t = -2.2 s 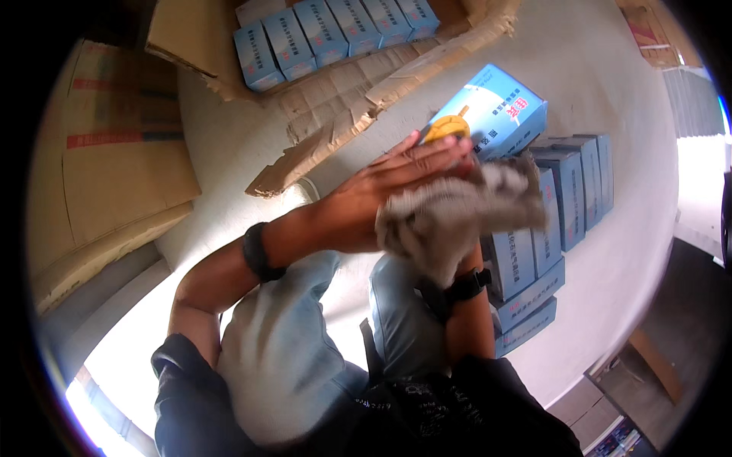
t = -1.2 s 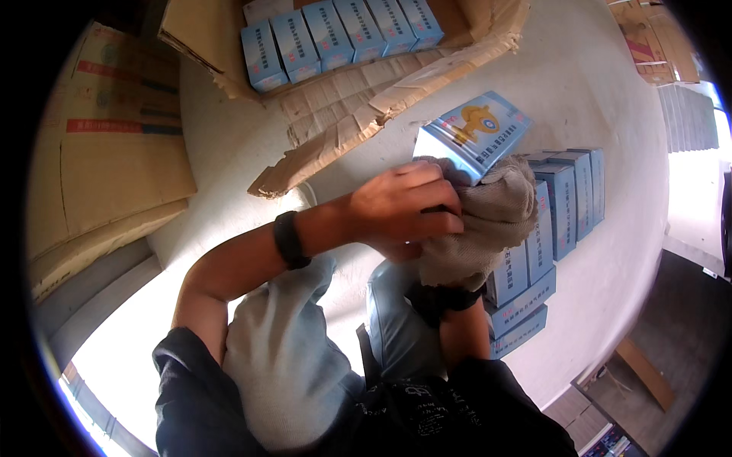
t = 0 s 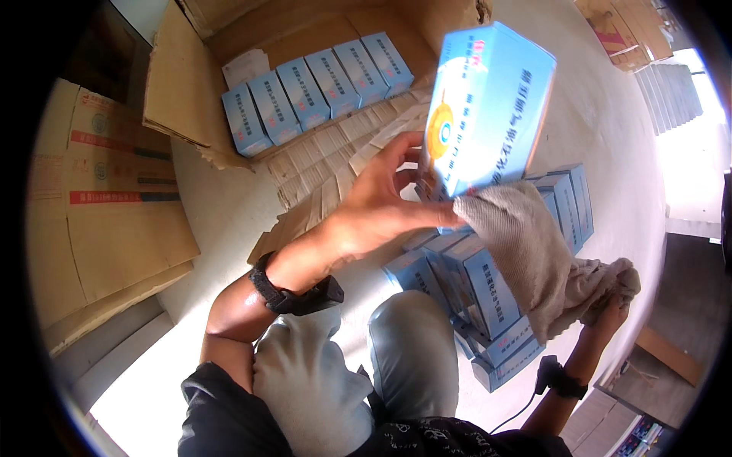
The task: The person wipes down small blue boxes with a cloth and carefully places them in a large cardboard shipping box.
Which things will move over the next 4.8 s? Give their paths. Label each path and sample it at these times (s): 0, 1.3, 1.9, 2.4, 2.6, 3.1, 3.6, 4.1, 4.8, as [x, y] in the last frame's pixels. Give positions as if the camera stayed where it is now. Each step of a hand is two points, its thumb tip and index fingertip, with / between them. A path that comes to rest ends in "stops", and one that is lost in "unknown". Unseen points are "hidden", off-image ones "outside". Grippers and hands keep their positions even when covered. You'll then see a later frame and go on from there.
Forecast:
gray-brown wiping cloth: [538, 263] [476, 291] stops
large open cardboard box: [309, 91] [309, 91] [309, 91] [309, 91] [309, 91] [314, 135] [331, 137] [346, 143] [346, 143]
small blue product box: [486, 112] [430, 163] [467, 169] [534, 157] [543, 89] [395, 28] [447, 94] [440, 109] [434, 108]
left hand: [464, 223]/[443, 145] [438, 218]/[432, 224] [448, 220]/[442, 186] [453, 248]/[462, 219] [394, 184]/[393, 145] [377, 233]/[384, 221] [335, 268]/[352, 245] [311, 130]/[292, 114] [265, 121]/[244, 124]
right hand: [618, 285]/[621, 274] [411, 144]/[424, 131] [472, 149]/[474, 162] [554, 163]/[553, 135] [566, 106]/[573, 69] [380, 12]/[393, 3] [441, 93]/[461, 73] [426, 118]/[442, 97] [433, 121]/[441, 115]

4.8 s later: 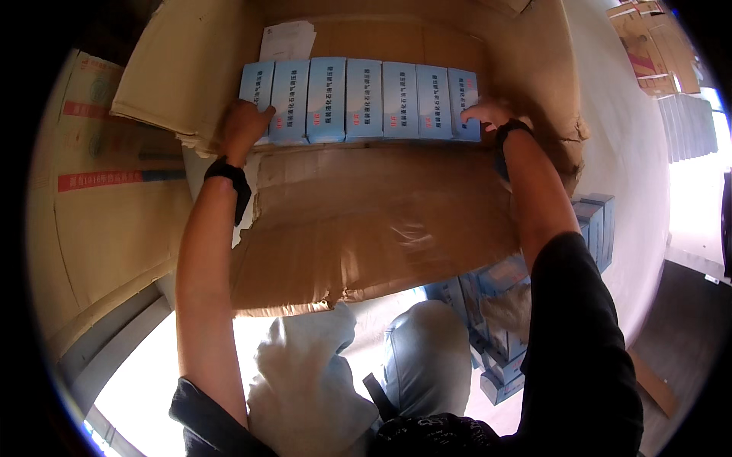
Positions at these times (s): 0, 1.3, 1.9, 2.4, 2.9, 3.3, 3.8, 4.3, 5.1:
small blue product box: [464, 105] [476, 95] [478, 95] [479, 93] [475, 93] [480, 96] [487, 95] [486, 107] [486, 107]
small blue product box: [256, 97] [269, 91] [270, 93] [272, 97] stops
small blue product box: [289, 101] [304, 90] [303, 92] [303, 96] stops
small blue product box: [364, 99] [372, 90] [376, 89] [378, 91] stops
small blue product box: [399, 101] [406, 91] [411, 91] [413, 91] stops
small blue product box: [433, 102] [441, 94] [446, 93] [450, 93] [451, 92] [456, 94] [456, 94] [451, 97] [462, 102]
left hand: [276, 110]/[250, 112] [282, 116]/[268, 94] [281, 119]/[275, 106] [273, 125]/[270, 108] [273, 124]/[269, 110] stops
right hand: [463, 120]/[471, 112] [467, 79]/[474, 90] [492, 71]/[492, 85] [505, 73]/[501, 70] [473, 91]/[482, 92] [472, 99]/[490, 83] [491, 100]/[494, 93] [437, 87]/[462, 72] [461, 95]/[472, 81]

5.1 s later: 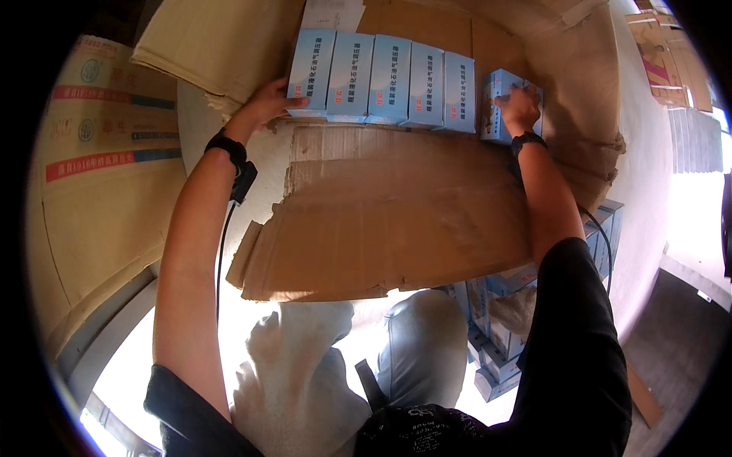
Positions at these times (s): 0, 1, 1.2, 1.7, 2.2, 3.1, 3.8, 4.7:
small blue product box: [311, 72] [311, 72] [310, 74] [311, 71] [313, 73] [314, 75] [318, 74] [328, 74]
small blue product box: [390, 80] [390, 80] [390, 80] [390, 80] [390, 80] [390, 80] [397, 87] [417, 92]
small blue product box: [427, 86] [427, 86] [427, 86] [426, 84] [447, 88] [447, 95] [459, 86] [459, 86]
small blue product box: [460, 93] [475, 99] [474, 101] [486, 95] stops
left hand: [307, 101]/[304, 85] [308, 102]/[301, 84] [308, 102]/[302, 85] [306, 100]/[304, 86] [309, 101]/[303, 89] [312, 102]/[307, 88] [316, 102]/[309, 86] [328, 103]/[323, 86]
right hand: [499, 99]/[511, 87] [460, 102]/[489, 87] [464, 99]/[496, 80] [401, 97]/[429, 61] [426, 100]/[461, 77] [434, 109]/[433, 91] [381, 89]/[409, 51] [394, 96]/[414, 57]

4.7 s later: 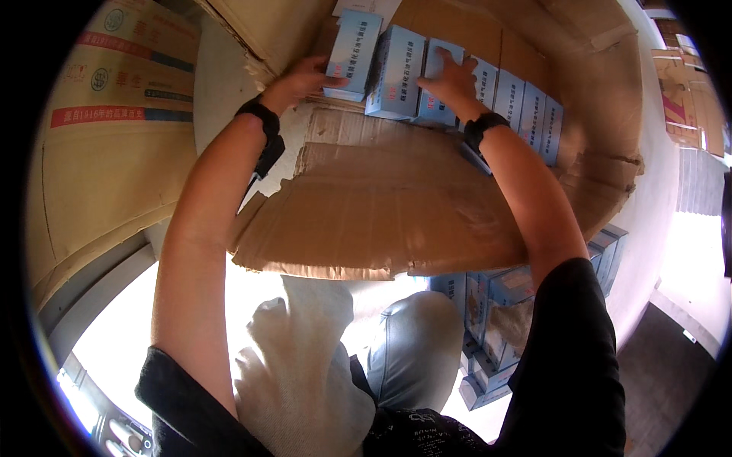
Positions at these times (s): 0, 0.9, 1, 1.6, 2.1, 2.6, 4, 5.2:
gray-brown wiping cloth: [511, 327] [511, 327] [511, 327] [511, 327] [511, 327] [511, 327] [547, 392] [508, 354]
small blue product box: [352, 55] [377, 58] [378, 60] [379, 61] [375, 68] stops
small blue product box: [397, 73] [412, 75] stops
small blue product box: [439, 82] [446, 93] [447, 95] [446, 93] [442, 95] [465, 115] stops
left hand: [349, 83]/[346, 67] [389, 118]/[357, 50] [389, 117]/[357, 52] [382, 115]/[357, 59] [359, 120]/[358, 56] [433, 160]/[431, 129] [550, 431]/[584, 440] [585, 303]/[583, 278]
right hand: [416, 85]/[440, 49] [422, 52]/[437, 37] [424, 55]/[438, 42] [426, 57]/[428, 37] [422, 77]/[435, 39] [647, 307]/[659, 287] [549, 384]/[563, 377] [496, 401]/[496, 398]

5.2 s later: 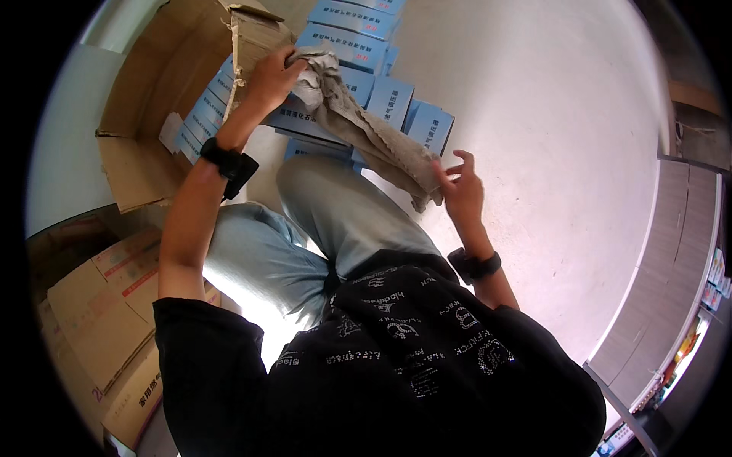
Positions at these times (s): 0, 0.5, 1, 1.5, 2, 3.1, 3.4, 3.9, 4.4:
gray-brown wiping cloth: [368, 131] [378, 127] [378, 127] [398, 129] [437, 131] [435, 119] [400, 126] [381, 143] [374, 138]
small blue product box: [428, 130] [428, 130] [428, 130] [429, 137] [449, 140] [387, 60] [358, 76] [398, 84] [383, 76]
left hand: [301, 60]/[297, 56] [315, 62]/[309, 54] [322, 70]/[317, 60] [349, 92]/[346, 80] [408, 101]/[424, 60] [396, 139]/[394, 85] [374, 139]/[386, 101] [345, 115]/[367, 69] [335, 112]/[361, 84]
right hand: [438, 164]/[451, 163] [436, 149]/[469, 133] [404, 155]/[438, 134] [442, 169]/[440, 158] [461, 152]/[466, 135] [481, 111]/[462, 87] [404, 52]/[386, 53] [417, 128]/[400, 117] [431, 116]/[400, 110]

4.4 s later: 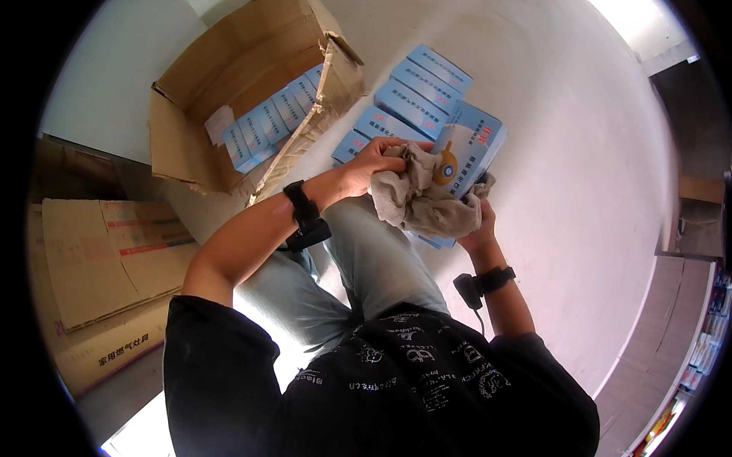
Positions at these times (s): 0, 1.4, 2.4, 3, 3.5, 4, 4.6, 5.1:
gray-brown wiping cloth: [421, 200] [386, 139] stops
large open cardboard box: [254, 97] [254, 97] [254, 97] [254, 97] [251, 126] [241, 124] [217, 143] [235, 139]
small blue product box: [239, 147] [239, 147] [240, 149] [219, 152] stops
small blue product box: [463, 154] [205, 149] [228, 161] [206, 163] stops
left hand: [406, 169]/[431, 152] [210, 141]/[199, 151] [241, 167]/[233, 166] [268, 206]/[260, 193] [257, 205]/[248, 198] [217, 193]/[218, 184] [194, 243]/[203, 242] [215, 192]/[211, 187]
right hand: [475, 193]/[450, 181] [446, 143]/[460, 117] [246, 150]/[247, 133] [308, 43]/[310, 27] [335, 42]/[331, 31] [348, 46]/[342, 39] [275, 146]/[274, 136] [330, 53]/[343, 47]

